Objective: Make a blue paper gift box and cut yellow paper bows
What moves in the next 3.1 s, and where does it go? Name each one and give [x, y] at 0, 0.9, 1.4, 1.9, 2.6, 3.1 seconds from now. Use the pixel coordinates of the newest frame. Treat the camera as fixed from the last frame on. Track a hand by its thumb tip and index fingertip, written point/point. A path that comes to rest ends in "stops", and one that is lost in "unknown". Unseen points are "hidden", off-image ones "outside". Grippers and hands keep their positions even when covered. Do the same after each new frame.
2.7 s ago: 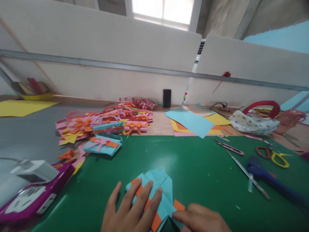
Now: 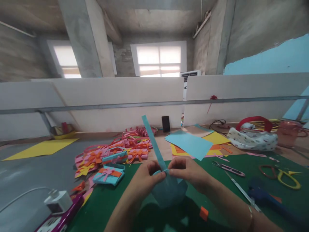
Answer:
blue paper gift box with orange band and handle: [168, 188] [166, 201] [169, 202] [166, 203] [154, 169] [157, 180]
left hand: [170, 175]/[171, 171] [164, 183]/[165, 175] [167, 179]/[165, 178] [169, 182]/[166, 172] [144, 162]/[138, 158] [148, 171]/[141, 166]
right hand: [168, 174]/[168, 172] [168, 180]/[166, 175] [173, 180]/[167, 180] [168, 181]/[166, 176] [169, 170]/[165, 155] [169, 185]/[160, 165]

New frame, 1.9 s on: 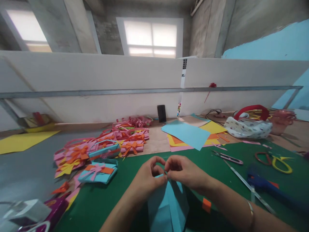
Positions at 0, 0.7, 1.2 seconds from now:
blue paper gift box with orange band and handle: [168, 203] [153, 166] [157, 178]
left hand: [171, 179]/[166, 167] [141, 159]/[132, 154] [145, 169]/[136, 162]
right hand: [169, 177]/[166, 173] [172, 168]/[165, 149] [172, 185]/[160, 160]

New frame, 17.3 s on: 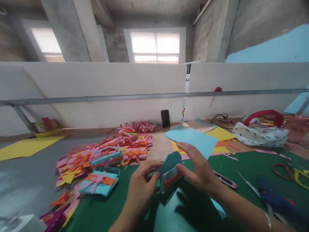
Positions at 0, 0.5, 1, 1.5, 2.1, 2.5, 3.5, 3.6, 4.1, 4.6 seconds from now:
blue paper gift box with orange band and handle: [170, 175] [172, 180] [175, 175] [177, 171] [169, 161] [167, 168] [171, 179] [170, 182] [168, 171] [169, 176]
left hand: [162, 173]/[163, 167] [168, 180]/[170, 175] [170, 180]/[174, 173] [161, 175]/[166, 172] [153, 168]/[155, 164] [153, 159]/[151, 157] [163, 166]/[161, 166] [163, 166]/[161, 163] [159, 164]/[162, 160] [178, 191]/[174, 165]
right hand: [179, 165]/[177, 146] [177, 173]/[176, 177] [179, 170]/[178, 178] [183, 173]/[176, 154] [186, 160]/[182, 160] [180, 168]/[176, 154] [179, 167]/[169, 164] [178, 171]/[168, 174] [177, 167]/[169, 159] [176, 172]/[171, 157]

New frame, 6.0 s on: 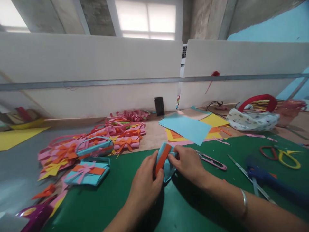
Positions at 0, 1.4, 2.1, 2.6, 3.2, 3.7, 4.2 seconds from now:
blue paper gift box with orange band and handle: [166, 162] [162, 159] [162, 159] [159, 158] [157, 158] [171, 162] [171, 162]
left hand: [161, 167]/[159, 152] [163, 166]/[155, 148] [165, 168]/[157, 151] [167, 170]/[152, 150] [166, 165]/[156, 149] [175, 172]/[171, 157] [174, 171]/[175, 166]
right hand: [172, 154]/[175, 158] [169, 155]/[171, 148] [165, 151]/[169, 147] [170, 155]/[168, 142] [181, 142]/[175, 136] [166, 161]/[164, 142] [166, 150]/[165, 142]

